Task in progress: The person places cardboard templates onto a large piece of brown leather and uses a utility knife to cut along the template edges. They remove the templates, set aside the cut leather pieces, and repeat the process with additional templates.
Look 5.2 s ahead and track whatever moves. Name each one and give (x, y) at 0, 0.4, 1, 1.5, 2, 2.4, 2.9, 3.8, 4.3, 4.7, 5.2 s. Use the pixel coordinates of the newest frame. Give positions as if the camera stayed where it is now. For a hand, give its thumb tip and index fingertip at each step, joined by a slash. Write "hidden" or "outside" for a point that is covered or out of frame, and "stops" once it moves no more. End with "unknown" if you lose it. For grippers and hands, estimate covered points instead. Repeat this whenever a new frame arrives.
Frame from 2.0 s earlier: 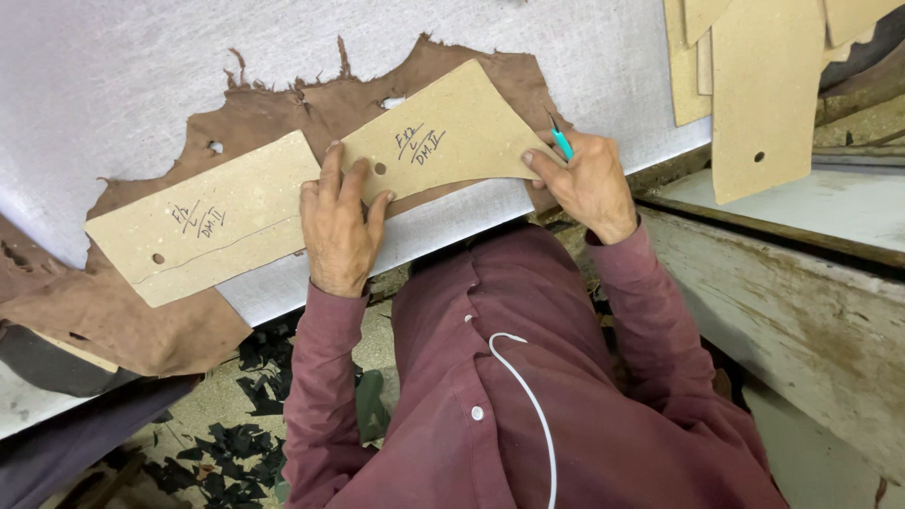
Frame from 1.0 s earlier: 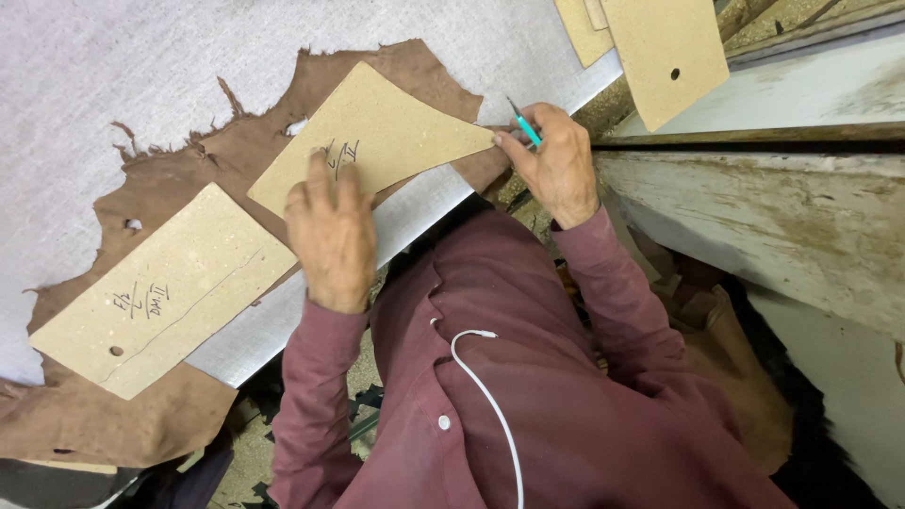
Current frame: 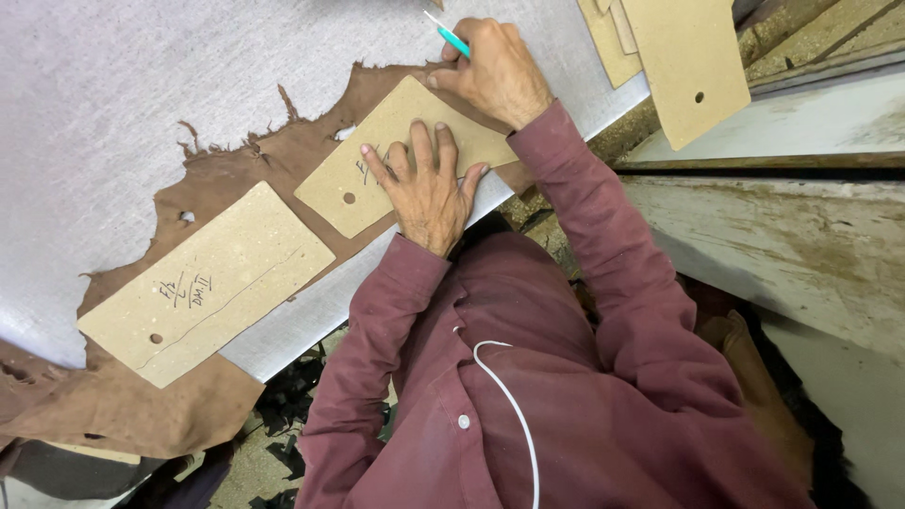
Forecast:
curved tapered cardboard template: (407, 141) (407, 141) (407, 141) (411, 145) (409, 143) (409, 147) (409, 148) (404, 149) (399, 164) (406, 150) (410, 149)
teal utility knife: (451, 38) (456, 57) (556, 119) (539, 155) (544, 153) (549, 151) (554, 149) (541, 148) (531, 180) (549, 139) (556, 139)
left hand: (484, 164)/(440, 126) (482, 164)/(442, 124) (493, 152)/(442, 123) (376, 218)/(342, 172) (376, 222)/(333, 180) (380, 231)/(337, 188) (370, 240)/(335, 194) (369, 242)/(344, 189) (362, 242)/(343, 192) (364, 243)/(343, 192) (415, 231)/(381, 176)
right hand: (433, 76)/(453, 59) (447, 69)/(464, 49) (535, 125)/(547, 129) (519, 150)/(519, 133) (526, 144)/(525, 128) (529, 144)/(527, 127) (532, 145)/(533, 132) (522, 147)/(526, 132) (498, 199)/(503, 184) (525, 147)/(525, 137) (539, 138)/(549, 124)

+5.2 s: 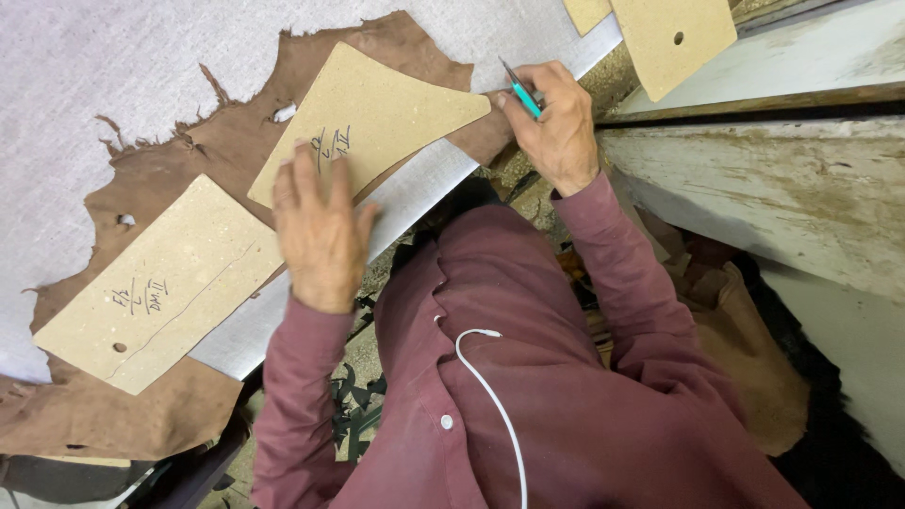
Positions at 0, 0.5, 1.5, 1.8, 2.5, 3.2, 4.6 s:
teal utility knife: (523, 95) (553, 59) (475, 60) (476, 53) (377, 157) (369, 161) (504, 144)
left hand: (382, 208)/(336, 153) (501, 202)/(467, 108) (501, 208)/(469, 113) (506, 205)/(471, 109) (314, 103)/(291, 95) (322, 146)/(301, 111) (342, 199)/(298, 145)
right hand: (504, 95)/(513, 79) (546, 59)/(555, 73) (461, 77)/(470, 60) (463, 66)/(474, 53) (394, 150)/(354, 120) (358, 176)/(337, 116) (492, 121)/(488, 102)

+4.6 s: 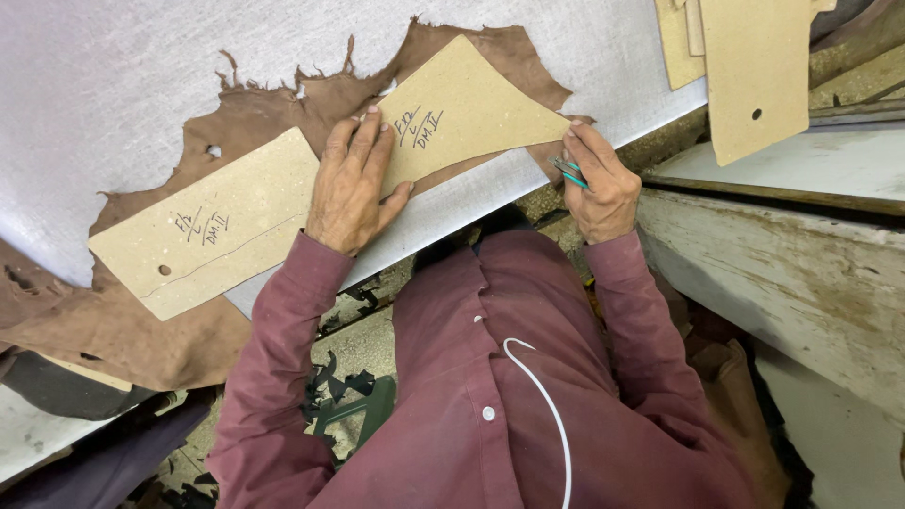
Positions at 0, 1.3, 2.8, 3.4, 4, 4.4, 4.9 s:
teal utility knife: (573, 174) (556, 193) (555, 190) (646, 165) (445, 188) (398, 202) (555, 149)
left hand: (405, 187)/(382, 127) (400, 189)/(391, 108) (399, 189)/(382, 107) (399, 188)/(388, 113) (369, 147)/(426, 97) (405, 129)/(453, 87) (372, 160)/(433, 109)
right hand: (567, 150)/(568, 132) (566, 183)/(563, 143) (571, 178)/(557, 139) (633, 155)/(644, 119) (478, 188)/(453, 177) (425, 212)/(394, 193) (568, 155)/(557, 140)

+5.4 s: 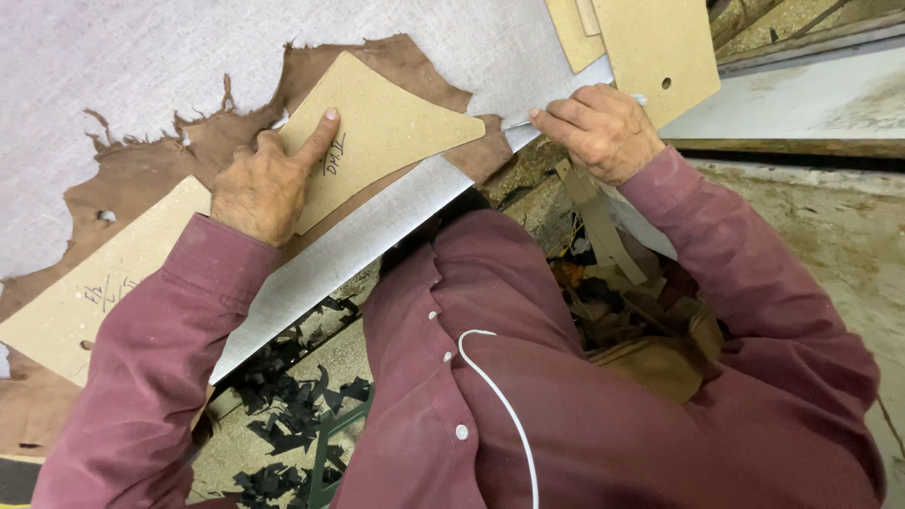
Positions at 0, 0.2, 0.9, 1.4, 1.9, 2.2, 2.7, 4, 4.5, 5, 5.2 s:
teal utility knife: (534, 120) (539, 149) (490, 159) (428, 98) (401, 86) (495, 125) (498, 113) (449, 102) (387, 181) (340, 241) (413, 269)
left hand: (292, 174)/(333, 117) (297, 167)/(333, 113) (288, 175)/(334, 113) (366, 171)/(348, 96) (374, 180)/(356, 90) (368, 185)/(350, 92) (399, 190)/(358, 123) (384, 211)/(357, 141) (338, 139)/(388, 77) (354, 144)/(400, 70) (335, 130)/(368, 67)
right hand: (560, 123)/(539, 111) (533, 144)/(534, 124) (494, 183)/(495, 157) (433, 108)/(431, 85) (437, 103)/(412, 78) (514, 134)/(504, 118) (482, 112)/(479, 97) (430, 92)/(418, 79) (300, 212)/(289, 198) (364, 263)/(344, 240) (416, 274)/(409, 256)

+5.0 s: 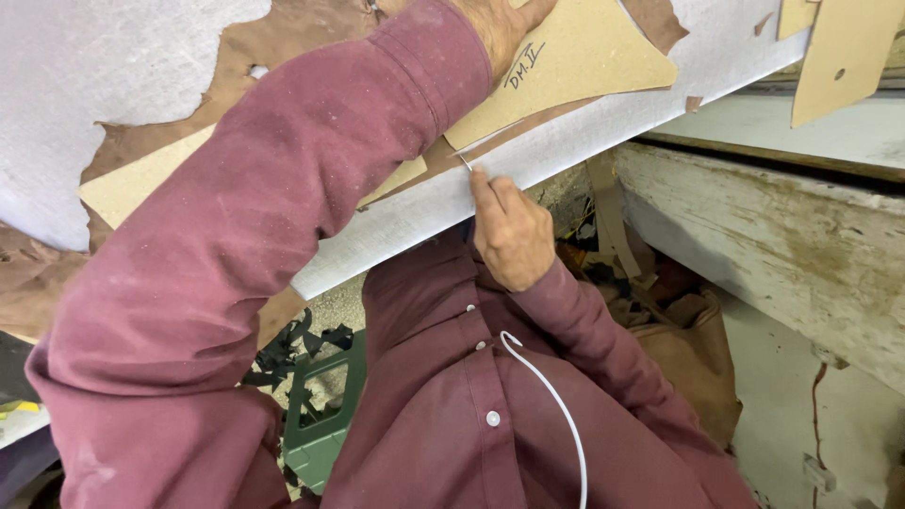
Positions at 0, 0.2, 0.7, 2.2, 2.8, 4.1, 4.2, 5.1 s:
curved tapered cardboard template: (568, 49) (568, 49) (585, 72) outside outside outside outside outside
teal utility knife: (468, 167) (553, 212) (679, 143) (835, 54) (767, 66) outside outside (731, 5)
cut brown leather panel: hidden hidden (505, 47) (505, 47) (541, 52) (419, 118) stops
thin leather strip: (530, 124) (530, 124) hidden (594, 203) hidden hidden hidden hidden
left hand: (476, 65)/outside (469, 42)/outside (519, 156)/(497, 65) (532, 187)/(524, 168) (473, 106)/(444, 101) (508, 153)/(479, 71) (513, 148)/(460, 64) (590, 188)/(577, 87)
right hand: (485, 197)/(476, 167) (551, 217)/(556, 197) (655, 131)/(680, 101) (818, 15)/(813, 12) (736, 34)/(753, 18) outside outside (667, 12)/outside

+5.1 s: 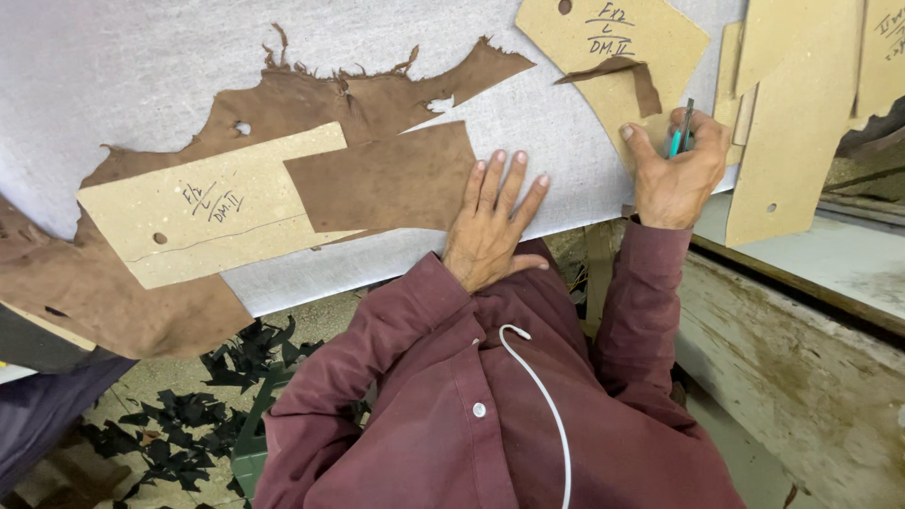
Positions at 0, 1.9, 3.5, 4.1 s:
rectangular cardboard template: (215, 205) (215, 205) (390, 240) (622, 274)
teal utility knife: (680, 136) (479, 186) (539, 267) (621, 340)
left hand: (545, 267)/(542, 178) (63, 56)/(23, 16) unknown
right hand: (627, 130)/(676, 118) (464, 172)/(471, 140) (544, 221)/(593, 181) (647, 309)/(650, 321)

